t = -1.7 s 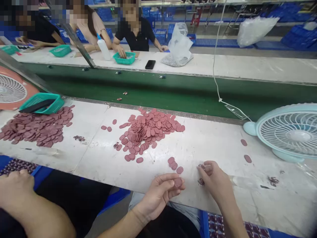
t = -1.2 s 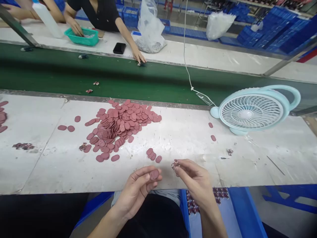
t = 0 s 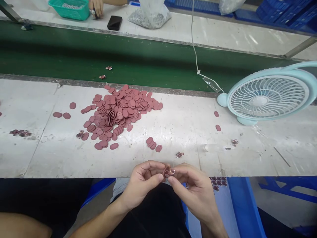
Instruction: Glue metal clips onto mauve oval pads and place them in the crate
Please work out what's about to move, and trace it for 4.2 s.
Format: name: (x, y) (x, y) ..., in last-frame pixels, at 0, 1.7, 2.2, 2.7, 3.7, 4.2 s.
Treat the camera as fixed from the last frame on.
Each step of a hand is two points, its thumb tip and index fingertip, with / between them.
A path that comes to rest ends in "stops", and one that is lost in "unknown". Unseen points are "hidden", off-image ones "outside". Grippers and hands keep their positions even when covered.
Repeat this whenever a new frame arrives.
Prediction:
mauve oval pad: (166, 173) (231, 189) (225, 202) (221, 197) hidden hidden
small metal clip: (170, 172) (230, 189) (225, 201) (221, 197) hidden hidden
mauve oval pad: (150, 140) (150, 140) (145, 139) (142, 138) (134, 143) (132, 143)
bunch of metal clips: (105, 73) (105, 73) (105, 73) (105, 73) (152, 74) (165, 74)
left hand: (163, 175)/(165, 169) (145, 148)/(154, 145) (148, 144)/(149, 138) (147, 143)/(147, 137) (136, 146)/(139, 140) (134, 146)/(136, 139)
right hand: (170, 179)/(169, 174) (233, 188)/(236, 186) (224, 198)/(224, 197) (220, 194)/(222, 193) (151, 74)/(153, 67) (160, 80)/(162, 78)

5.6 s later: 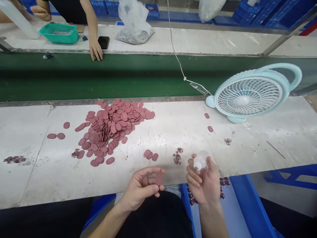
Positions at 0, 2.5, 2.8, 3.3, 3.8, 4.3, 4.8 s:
mauve oval pad: (158, 178) (156, 180) (152, 176) (141, 171) (141, 171) (150, 175) (156, 175)
clear plastic glue bottle: (201, 161) (191, 186) (205, 153) (207, 150) stops
small metal clip: hidden (175, 151) (175, 151) (175, 151) (181, 151) (172, 168) (166, 179)
left hand: (159, 187)/(161, 170) (155, 184)/(156, 173) (150, 181)/(150, 171) (140, 173)/(141, 165) (138, 172)/(139, 167) (147, 175)/(148, 171) (154, 180)/(154, 169)
right hand: (207, 156)/(194, 156) (178, 186)/(177, 169) (210, 151)/(200, 145) (194, 157)/(191, 151) (183, 153)/(183, 150) (179, 171)/(175, 163) (171, 185)/(167, 177)

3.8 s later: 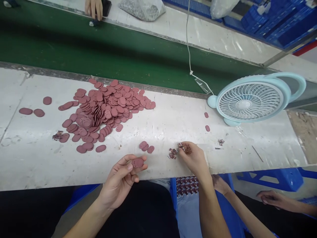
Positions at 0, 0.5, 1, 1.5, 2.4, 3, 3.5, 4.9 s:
mauve oval pad: (138, 163) (148, 167) (154, 168) (157, 174) (157, 171) (158, 172) (159, 173) (207, 191)
small metal clip: (181, 146) (176, 162) (171, 175) (160, 173) (158, 169) (159, 171) (161, 172) (211, 191)
left hand: (135, 164)/(136, 158) (144, 167)/(146, 164) (152, 173)/(153, 162) (154, 180)/(154, 172) (153, 176)/(155, 178) (155, 176)/(156, 177) (156, 177)/(156, 177) (142, 151)/(146, 146)
right hand: (180, 148)/(181, 146) (178, 166)/(177, 158) (170, 180)/(169, 172) (161, 179)/(158, 172) (160, 174)/(158, 172) (162, 177)/(159, 173) (163, 175)/(160, 173) (208, 190)/(206, 188)

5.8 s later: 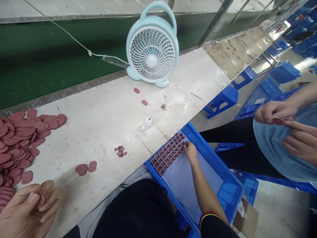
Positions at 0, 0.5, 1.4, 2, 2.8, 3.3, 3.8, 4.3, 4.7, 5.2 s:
clear plastic glue bottle: (146, 124) (146, 124) (133, 150) (137, 160) (130, 173) (121, 169) (131, 171) (149, 161) (152, 153) (151, 152)
mauve oval pad: (44, 193) (39, 196) (62, 203) (68, 198) (67, 206) (86, 197) (93, 187) (92, 174) (93, 165) (91, 166)
right hand: (183, 143)/(185, 141) (186, 137)/(187, 137) (120, 147)/(111, 151) (125, 160)/(119, 163) (98, 188)/(98, 174) (94, 184)/(96, 170) (117, 184)/(117, 169) (144, 168)/(144, 156) (149, 156)/(148, 146) (147, 156)/(146, 146)

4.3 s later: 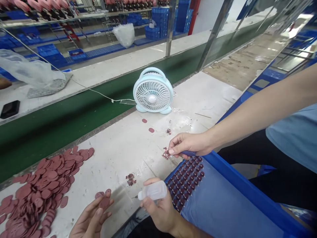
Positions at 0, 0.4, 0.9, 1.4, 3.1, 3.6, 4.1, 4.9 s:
clear plastic glue bottle: (154, 192) (158, 182) (156, 182) (154, 183) hidden hidden (98, 215) (118, 166)
mauve oval pad: (104, 203) (106, 194) (104, 195) (100, 199) (94, 219) (94, 219) (92, 221) (87, 222)
left hand: (102, 206)/(102, 198) (108, 199)/(104, 191) (106, 197)/(104, 192) (99, 203)/(98, 195) (91, 223)/(97, 209) (91, 224)/(98, 209) (89, 225)/(95, 209) (84, 225)/(88, 212)
right hand: (144, 199)/(145, 186) (151, 186)/(150, 175) (149, 186)/(148, 175) (146, 189)/(145, 177) unknown

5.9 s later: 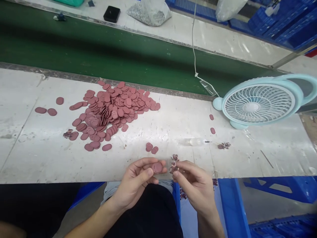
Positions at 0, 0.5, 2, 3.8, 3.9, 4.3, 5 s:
mauve oval pad: (157, 168) (159, 173) (168, 173) (223, 197) (221, 194) (219, 192) hidden
small metal clip: (174, 168) (172, 175) (171, 171) (225, 197) (223, 194) (221, 192) hidden
mauve oval pad: (149, 147) (149, 147) (149, 147) (151, 147) (148, 146) (137, 146) (140, 151)
left hand: (153, 168)/(157, 161) (156, 175)/(160, 166) (166, 180)/(166, 180) (148, 149)/(146, 146) unknown
right hand: (175, 173)/(174, 165) (175, 179)/(174, 170) (174, 181)/(171, 173) (222, 195)/(224, 194) (219, 192)/(221, 192) (217, 190)/(220, 190) (228, 156)/(228, 152)

